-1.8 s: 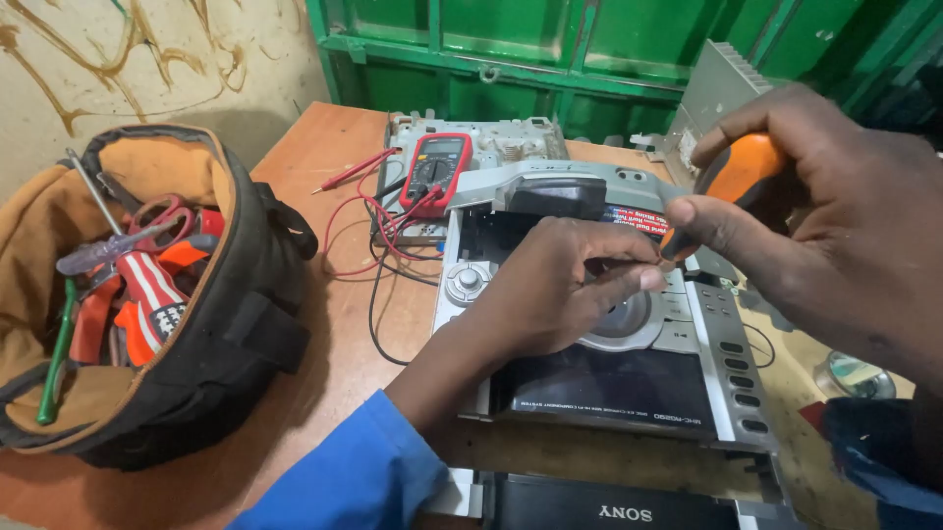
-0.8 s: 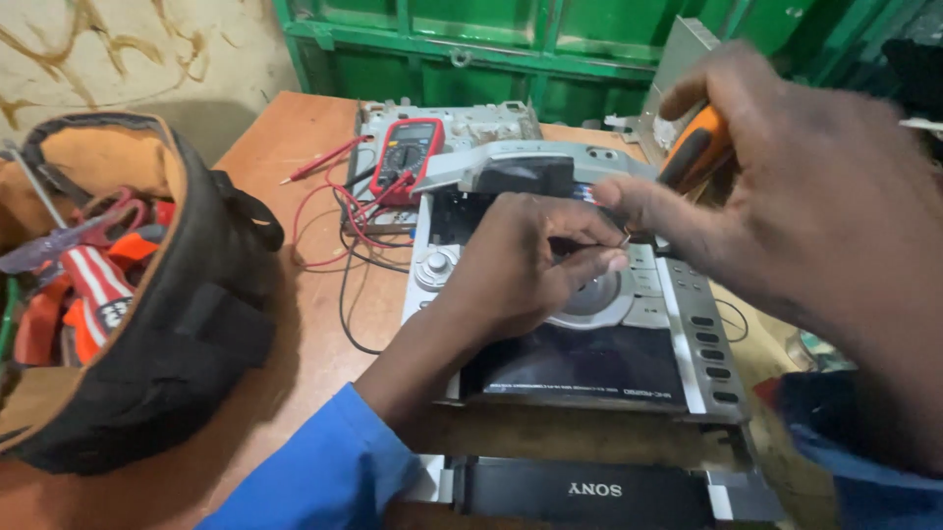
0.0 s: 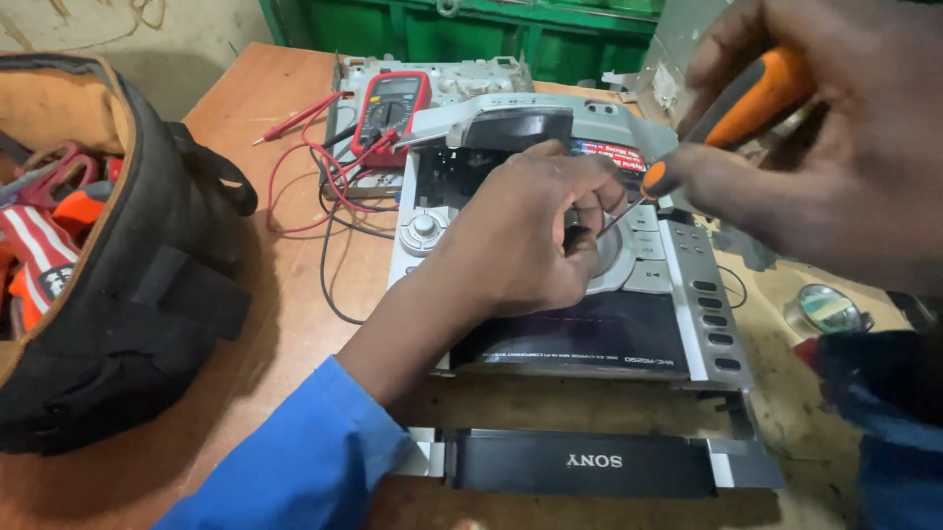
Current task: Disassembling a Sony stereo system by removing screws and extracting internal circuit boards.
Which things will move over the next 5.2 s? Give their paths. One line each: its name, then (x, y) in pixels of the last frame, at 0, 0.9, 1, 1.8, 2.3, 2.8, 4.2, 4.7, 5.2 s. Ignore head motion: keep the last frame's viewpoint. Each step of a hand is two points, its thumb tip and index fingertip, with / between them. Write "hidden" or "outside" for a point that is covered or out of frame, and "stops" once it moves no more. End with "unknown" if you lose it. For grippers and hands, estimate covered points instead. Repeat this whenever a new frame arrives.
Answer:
orange and black screwdriver: (704, 138) (726, 139) (725, 146) (734, 147) (817, 111) (809, 106) (636, 149) (619, 130) (620, 155)
left hand: (612, 236)/(611, 223) (593, 248)/(626, 208) (587, 246)/(628, 210) (598, 256)/(642, 209) (618, 213)/(616, 216) (611, 198)/(622, 139) (539, 215)/(546, 187) (532, 233)/(549, 210) (529, 224)/(550, 220)
right hand: (667, 169)/(702, 88) (673, 134)/(710, 117) (719, 184)/(711, 127) (676, 129)/(723, 134) (793, 125)/(846, 51) (791, 126)/(836, 54) (613, 159)/(645, 93) (606, 145)/(611, 102) (605, 166)/(611, 114)

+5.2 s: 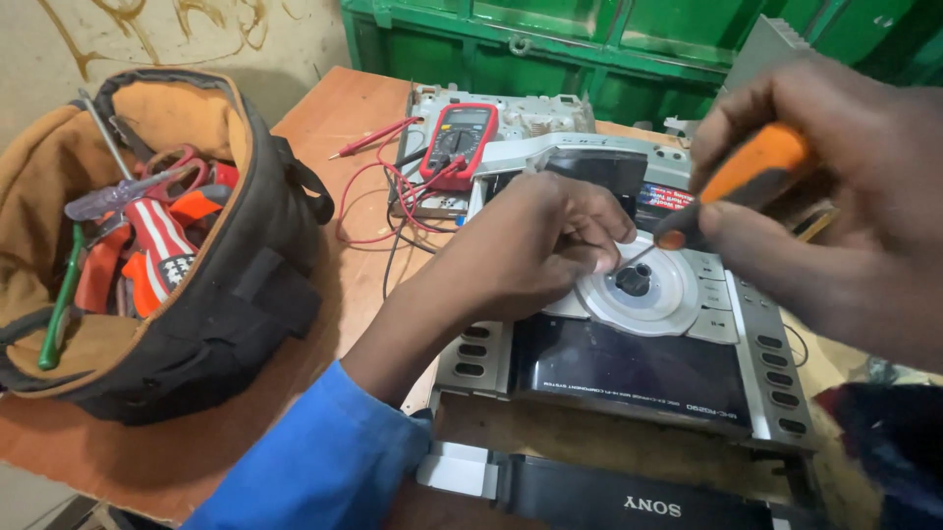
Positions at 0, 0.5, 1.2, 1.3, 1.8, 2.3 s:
orange and black screwdriver: (710, 206) (721, 191) (718, 201) (715, 194) (729, 185) (726, 197)
left hand: (601, 260)/(623, 258) (605, 260)/(625, 247) (590, 264)/(619, 263) (589, 268)/(622, 257) (590, 270)/(604, 272) (601, 278)/(600, 273)
right hand: (694, 215)/(704, 166) (650, 181)/(732, 154) (711, 222)/(698, 184) (705, 210)/(715, 159) (673, 153)/(746, 164) (715, 211)/(714, 180)

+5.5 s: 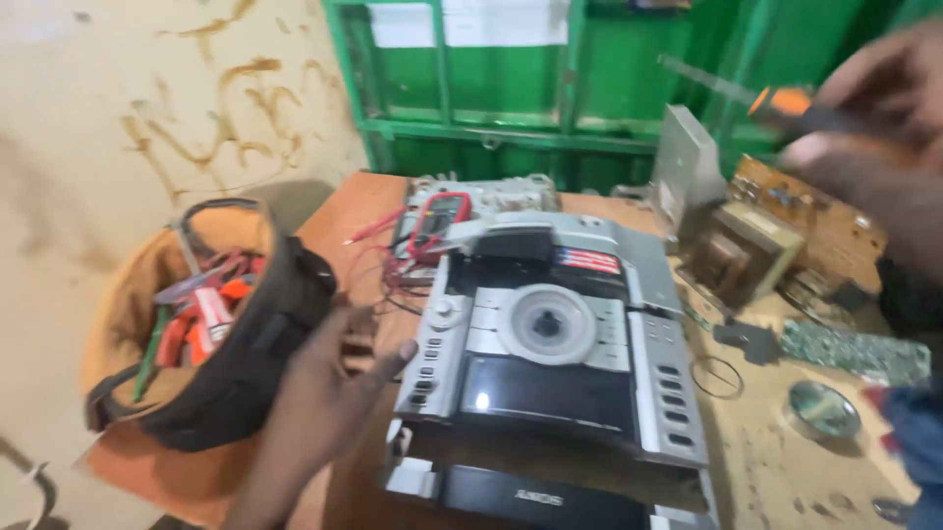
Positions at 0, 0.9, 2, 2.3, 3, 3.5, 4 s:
orange and black screwdriver: (803, 110) (582, 247) (873, 206) (711, 254) (622, 279) (639, 283) (593, 331)
Sony stereo front panel with circuit boards: (545, 361) (520, 367) (610, 260) (522, 415) (522, 407) (521, 389) (499, 388)
left hand: (413, 348)/(400, 326) (419, 378)/(400, 359) (402, 471)/(408, 340) outside/(490, 500) outside outside (680, 510)/(659, 487)
right hand: (747, 169)/(790, 121) (556, 259)/(551, 224) (847, 144)/(844, 154) (690, 240)/(675, 278) (617, 286)/(630, 311) (633, 289)/(633, 297) (599, 340)/(585, 327)

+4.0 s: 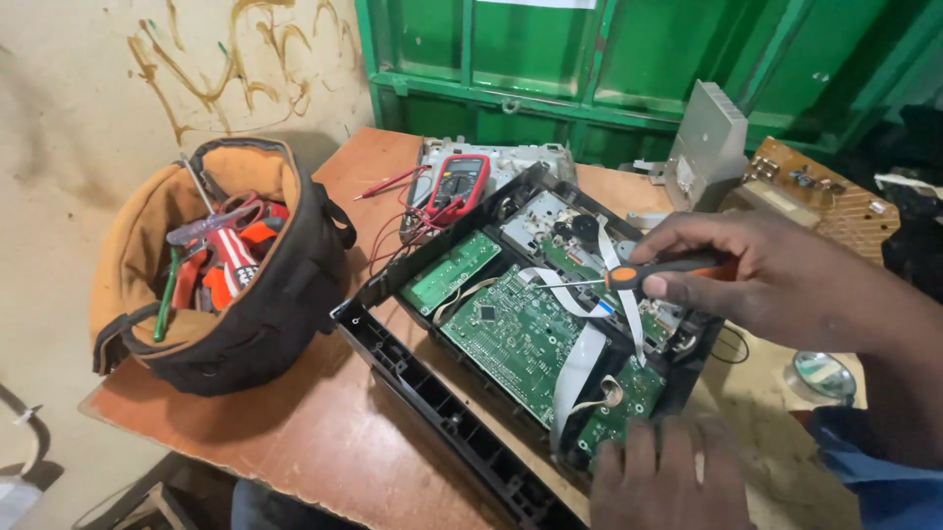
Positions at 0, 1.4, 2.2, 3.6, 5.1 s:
orange and black screwdriver: (644, 275) (682, 277) (629, 313) (644, 335) (636, 333)
left hand: (726, 437)/(703, 418) (515, 246)/(511, 200) (378, 323)/(391, 252) (554, 383)/(585, 378) (597, 369)/(587, 367)
right hand: (654, 282)/(632, 274) (677, 290)/(673, 285) (624, 338)/(620, 316) (633, 350)/(640, 321) (623, 353)/(647, 324)

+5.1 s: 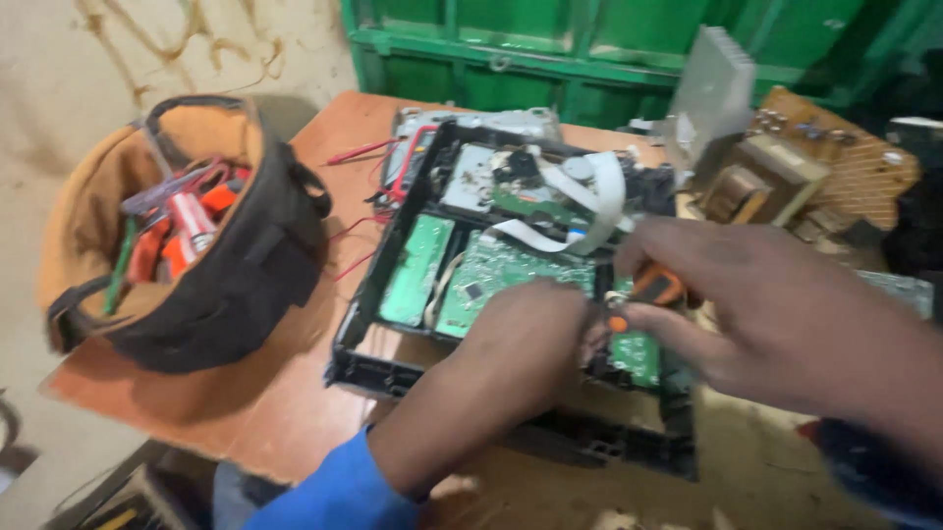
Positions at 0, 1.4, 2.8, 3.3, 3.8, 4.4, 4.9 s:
orange and black screwdriver: (638, 299) (642, 317) (647, 309) (653, 303) (648, 310) (647, 309) (659, 297)
left hand: (594, 341)/(583, 339) (556, 367)/(575, 358) (560, 348)/(575, 353) (578, 360)/(577, 348) (573, 370)/(596, 348) (554, 365)/(579, 354) (566, 350)/(583, 358)
right hand: (623, 321)/(650, 290) (664, 327)/(642, 330) (644, 318)/(639, 309) (622, 298)/(650, 294) (624, 314)/(651, 293) (656, 333)/(634, 297) (620, 312)/(651, 269)

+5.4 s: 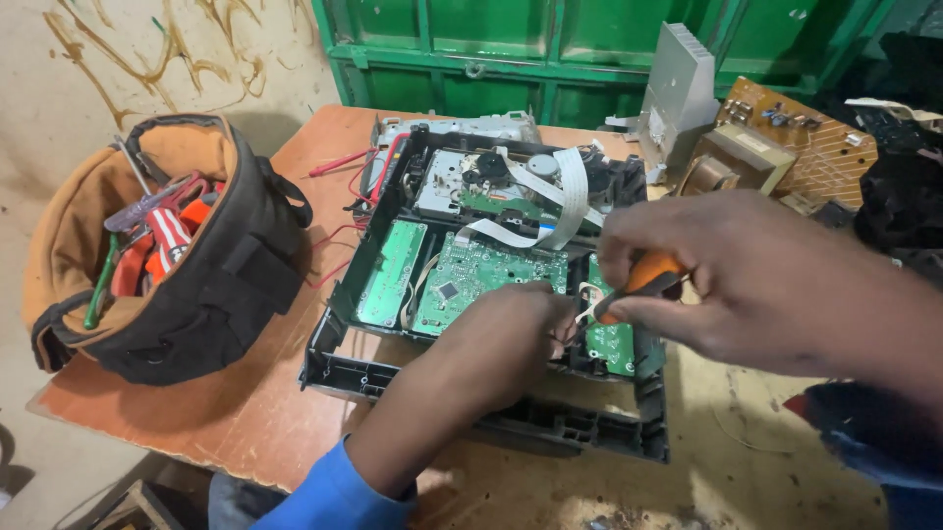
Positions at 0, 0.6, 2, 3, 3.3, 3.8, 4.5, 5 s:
orange and black screwdriver: (626, 291) outside (602, 244) (608, 240) (590, 235) (555, 369) (578, 344) (591, 191)
left hand: (540, 343)/(552, 349) (728, 327)/(755, 331) (521, 334)/(542, 293) (520, 334)/(542, 293) (509, 329)/(540, 295) (536, 343)/(561, 275) (563, 361)/(548, 342) (525, 243)/(538, 262)
right hand: (611, 312)/(629, 295) outside (592, 263)/(596, 237) (577, 239)/(628, 220) (575, 246)/(583, 231) (570, 273)/(573, 274) (568, 370)/(536, 323) (572, 226)/(575, 168)

